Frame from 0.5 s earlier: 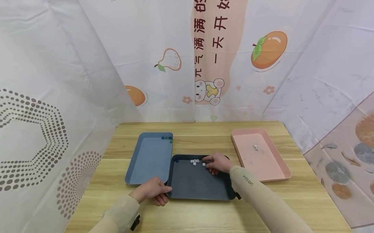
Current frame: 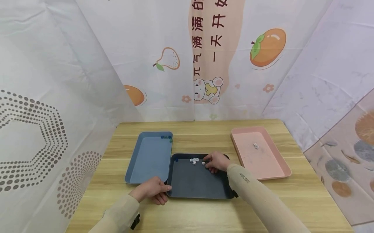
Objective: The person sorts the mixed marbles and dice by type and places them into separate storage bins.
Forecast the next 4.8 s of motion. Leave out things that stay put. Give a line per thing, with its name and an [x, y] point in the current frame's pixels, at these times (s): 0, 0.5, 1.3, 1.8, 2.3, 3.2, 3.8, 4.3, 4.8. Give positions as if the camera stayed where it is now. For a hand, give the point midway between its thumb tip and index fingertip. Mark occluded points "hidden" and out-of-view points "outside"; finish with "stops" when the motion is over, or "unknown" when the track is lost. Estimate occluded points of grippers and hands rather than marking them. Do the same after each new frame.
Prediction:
small white die: [203, 163] [204, 163] [204, 163] [206, 161] [211, 155] [226, 143] [235, 141] [241, 142] [247, 144]
right hand: [203, 166] [202, 166] [203, 167] [204, 165] [210, 157] [226, 146] [236, 145] [242, 145] [248, 148]

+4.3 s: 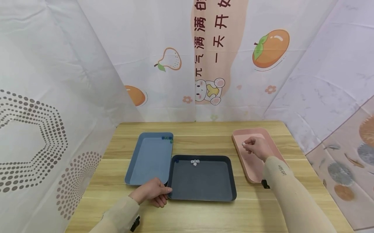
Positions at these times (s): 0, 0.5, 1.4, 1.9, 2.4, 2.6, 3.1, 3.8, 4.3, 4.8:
small white die: [243, 144] [249, 146] [252, 152] [250, 154] [250, 154] [250, 153] hidden hidden [251, 153] [251, 153]
right hand: [244, 146] [249, 149] [252, 156] [252, 157] [251, 157] [251, 156] [244, 145] [229, 143] [216, 144] [204, 150]

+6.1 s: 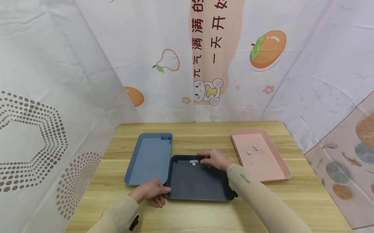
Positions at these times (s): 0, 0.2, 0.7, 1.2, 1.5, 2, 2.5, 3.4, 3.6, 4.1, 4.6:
small white die: [197, 161] [197, 161] [197, 161] [197, 161] [197, 161] [197, 162] [198, 164] [200, 166] [202, 164] [209, 155] [216, 150]
right hand: [197, 160] [196, 160] [196, 161] [198, 165] [199, 165] [197, 166] [197, 167] [200, 169] [202, 167] [208, 158] [215, 152]

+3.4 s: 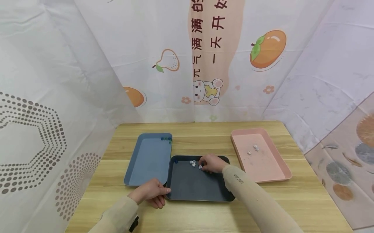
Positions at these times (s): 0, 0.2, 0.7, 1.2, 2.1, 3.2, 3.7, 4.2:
small white die: [200, 167] [202, 164] [209, 156] [216, 150] [243, 147] [249, 160] stops
right hand: [200, 170] [201, 167] [208, 159] [215, 153] [243, 149] [250, 164] stops

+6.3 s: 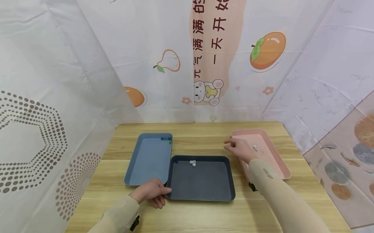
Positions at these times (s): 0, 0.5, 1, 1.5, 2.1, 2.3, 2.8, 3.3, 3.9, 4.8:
small white die: [194, 161] [194, 161] [194, 161] [194, 161] [194, 161] [194, 161] [195, 161] [197, 163] [200, 163] [202, 164]
right hand: [223, 146] [209, 149] [200, 154] [195, 161] [194, 166] [195, 168] [194, 167] [195, 166] [198, 166] [201, 167]

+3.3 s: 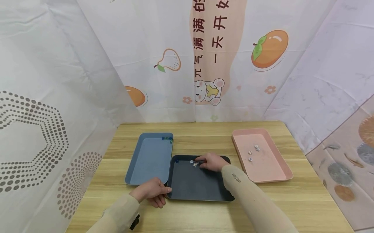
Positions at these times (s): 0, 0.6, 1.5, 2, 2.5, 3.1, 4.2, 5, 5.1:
small white die: [198, 162] [200, 163] [203, 163] [202, 161] [211, 152] [225, 146] [250, 148] [254, 158] [254, 158]
right hand: [196, 166] [198, 166] [202, 166] [201, 163] [210, 154] [224, 148] [250, 152] [253, 162] [253, 162]

